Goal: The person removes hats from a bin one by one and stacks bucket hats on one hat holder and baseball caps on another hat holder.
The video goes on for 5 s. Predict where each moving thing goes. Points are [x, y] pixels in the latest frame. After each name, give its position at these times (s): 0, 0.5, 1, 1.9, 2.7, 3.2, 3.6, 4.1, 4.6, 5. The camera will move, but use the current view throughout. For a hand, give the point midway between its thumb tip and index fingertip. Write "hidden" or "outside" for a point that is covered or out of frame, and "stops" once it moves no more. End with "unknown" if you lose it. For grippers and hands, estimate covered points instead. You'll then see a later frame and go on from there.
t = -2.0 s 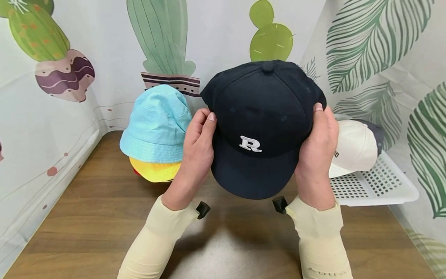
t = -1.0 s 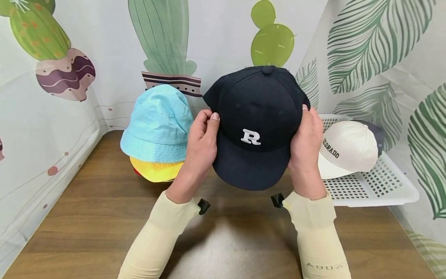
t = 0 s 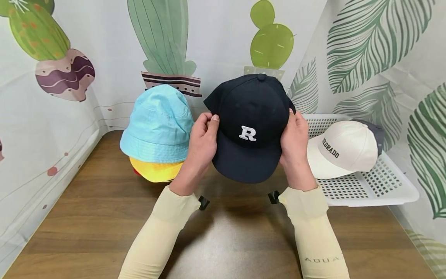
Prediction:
navy baseball cap with white R: [250, 126] [247, 127] [246, 128] [246, 128] [240, 131] [245, 129] [245, 125] [244, 122] [241, 124] [241, 126]
left hand: [214, 120] [214, 122] [214, 125] [213, 119] [210, 122] [212, 119] [213, 118] [211, 122] [209, 126] [210, 129]
right hand: [278, 112] [273, 117] [270, 118] [276, 104] [263, 121] [271, 114] [274, 114] [267, 124] [261, 127] [261, 130]

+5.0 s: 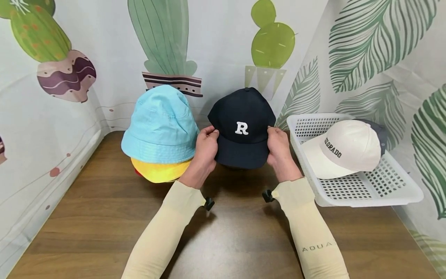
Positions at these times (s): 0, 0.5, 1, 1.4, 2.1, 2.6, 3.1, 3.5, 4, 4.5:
left hand: [211, 129] [214, 131] [215, 132] [214, 133] [217, 135] [219, 133] [220, 133] [220, 132] [222, 129] [230, 126]
right hand: [263, 130] [265, 132] [264, 132] [264, 133] [268, 128] [268, 127] [271, 122] [272, 119] [273, 118] [285, 109]

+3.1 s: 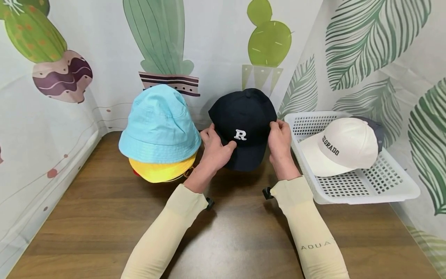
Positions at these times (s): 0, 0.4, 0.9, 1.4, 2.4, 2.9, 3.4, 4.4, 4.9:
left hand: [217, 132] [218, 132] [220, 129] [227, 125] [271, 153] [283, 163] [295, 168] [307, 178] [306, 178]
right hand: [269, 121] [270, 118] [271, 116] [282, 108] [344, 105] [361, 112] [373, 124] unknown

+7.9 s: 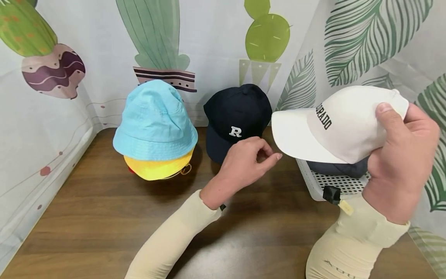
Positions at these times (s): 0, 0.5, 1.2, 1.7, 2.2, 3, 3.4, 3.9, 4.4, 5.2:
white COLORADO baseball cap: [341, 125] [329, 127] [308, 131] [307, 132] [298, 127] [277, 127] [276, 126] [272, 124] [270, 121] [266, 117]
left hand: [269, 157] [264, 137] [259, 148] [251, 145] [248, 140] [239, 131] [239, 129] [236, 128] [237, 129] [231, 126]
right hand: [371, 102] [361, 100] [331, 102] [332, 105] [327, 98] [266, 130] [263, 134] [261, 136] stops

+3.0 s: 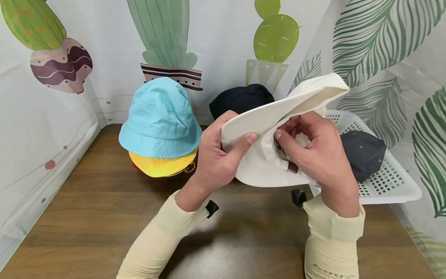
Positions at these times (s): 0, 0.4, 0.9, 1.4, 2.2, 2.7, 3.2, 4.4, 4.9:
white COLORADO baseball cap: [286, 128] [284, 127] [281, 124] [279, 122] [275, 117] [270, 112] [264, 105] [274, 99] [270, 94]
left hand: [247, 131] [247, 129] [244, 127] [245, 128] [240, 125] [234, 121] [219, 112] [205, 107] [209, 113]
right hand: [274, 130] [271, 135] [269, 137] [265, 134] [266, 135] [268, 142] [278, 132] [347, 102] [331, 108]

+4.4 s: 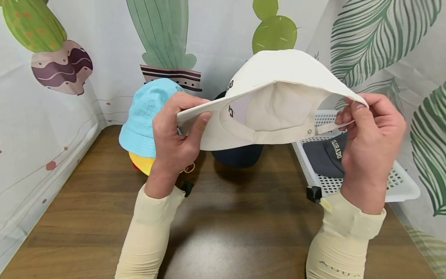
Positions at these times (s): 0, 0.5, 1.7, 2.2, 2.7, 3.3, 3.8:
white COLORADO baseball cap: [272, 99] [268, 94] [259, 88] [262, 88] [268, 98] [265, 104] [257, 110]
left hand: [204, 107] [207, 113] [227, 123] [246, 130] [255, 139] [202, 106] [203, 99]
right hand: [344, 101] [328, 107] [286, 109] [297, 104] [299, 99] [306, 95] [301, 94]

